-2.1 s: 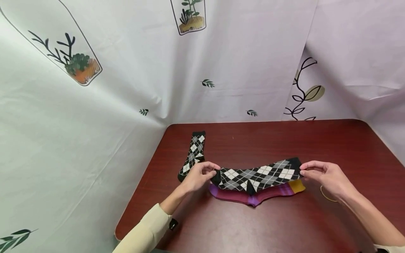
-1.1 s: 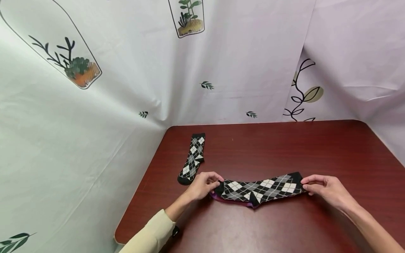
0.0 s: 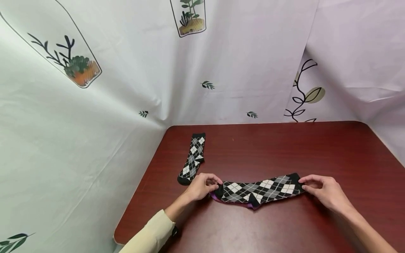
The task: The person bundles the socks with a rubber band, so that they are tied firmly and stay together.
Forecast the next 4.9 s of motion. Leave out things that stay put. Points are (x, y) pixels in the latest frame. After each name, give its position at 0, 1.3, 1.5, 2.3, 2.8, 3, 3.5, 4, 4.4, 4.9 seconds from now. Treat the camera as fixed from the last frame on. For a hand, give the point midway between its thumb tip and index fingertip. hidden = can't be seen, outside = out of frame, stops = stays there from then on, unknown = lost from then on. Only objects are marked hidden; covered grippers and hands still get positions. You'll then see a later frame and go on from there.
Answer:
left hand: (218, 188) (218, 190) (217, 190) (216, 190) (209, 185) (201, 179) (187, 172) (180, 175) (180, 176) (181, 178)
right hand: (301, 187) (298, 189) (298, 189) (299, 188) (303, 184) (302, 180) (298, 170) (289, 160) (280, 157) (269, 155)

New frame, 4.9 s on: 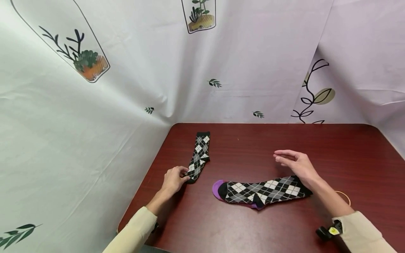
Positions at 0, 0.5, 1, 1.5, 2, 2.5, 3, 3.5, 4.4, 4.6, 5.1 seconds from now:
black argyle sock: (200, 157) (201, 158) (203, 161) (204, 165) (204, 166) (204, 166) (204, 167) (205, 169) (206, 170) (207, 170) (209, 164)
left hand: (185, 176) (185, 178) (187, 181) (187, 186) (187, 188) (186, 188) (186, 188) (187, 188) (187, 188) (186, 187) (183, 182)
right hand: (275, 156) (258, 157) (240, 157) (227, 151) (217, 148) (209, 145) (209, 145) (207, 145) (209, 148) (209, 147) (217, 139)

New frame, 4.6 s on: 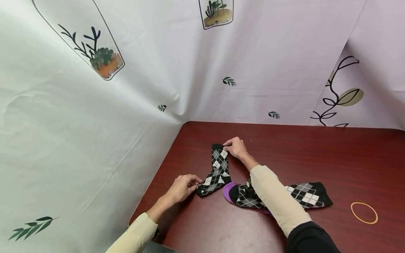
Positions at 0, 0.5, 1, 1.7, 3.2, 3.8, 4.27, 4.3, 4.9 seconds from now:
black argyle sock: (218, 171) (222, 165) (231, 157) (258, 162) (287, 192) (283, 196) stops
left hand: (197, 187) (194, 182) (199, 174) (215, 168) (237, 181) (237, 185) stops
right hand: (221, 147) (230, 139) (255, 135) (298, 149) (348, 192) (336, 198) (333, 198) stops

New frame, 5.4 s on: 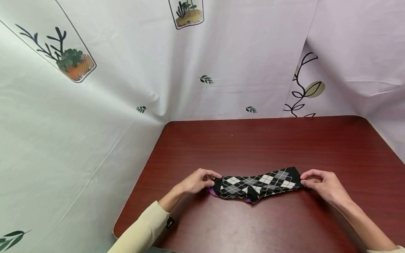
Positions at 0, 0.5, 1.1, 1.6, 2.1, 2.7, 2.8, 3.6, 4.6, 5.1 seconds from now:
black argyle sock: (258, 185) (258, 185) (258, 184) (259, 185) (259, 185) (259, 185) (259, 185) (247, 181) (252, 184) (252, 183)
left hand: (216, 183) (215, 184) (214, 181) (214, 175) (219, 171) (257, 168) (268, 174) (286, 188) (287, 180) (285, 178)
right hand: (301, 182) (301, 183) (301, 182) (315, 176) (330, 178) (329, 183) (329, 183) (330, 184) (332, 183) (323, 182)

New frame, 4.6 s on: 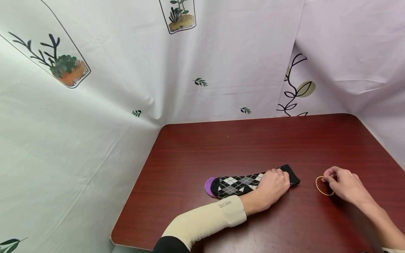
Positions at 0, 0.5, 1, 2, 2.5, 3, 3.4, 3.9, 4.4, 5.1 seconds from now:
yellow rubber band: (325, 186) (321, 185) (318, 180) (308, 181) (298, 175) (295, 174) stops
left hand: (282, 178) (281, 176) (281, 179) (280, 177) (278, 176) (279, 177) (282, 175) (285, 177) (274, 175) (282, 172)
right hand: (326, 179) (317, 179) (319, 174) (305, 177) (295, 171) (292, 170) (291, 169) (288, 173) (288, 174) (290, 171)

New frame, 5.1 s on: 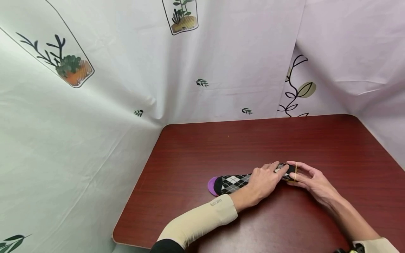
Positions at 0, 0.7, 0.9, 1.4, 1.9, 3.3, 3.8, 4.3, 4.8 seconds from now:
black argyle sock: (244, 180) (242, 180) (240, 180) (241, 181) (242, 181) (236, 179) stops
yellow rubber band: (296, 174) (288, 172) (289, 172) (285, 172) (284, 178) (281, 182) (278, 181) (277, 176) (279, 174)
left hand: (283, 172) (280, 170) (275, 170) (276, 169) (284, 172) (273, 167) (270, 166) (270, 165) (272, 161)
right hand: (291, 171) (282, 170) (282, 170) (280, 171) (280, 174) (276, 187) (273, 196) (270, 182) (275, 173)

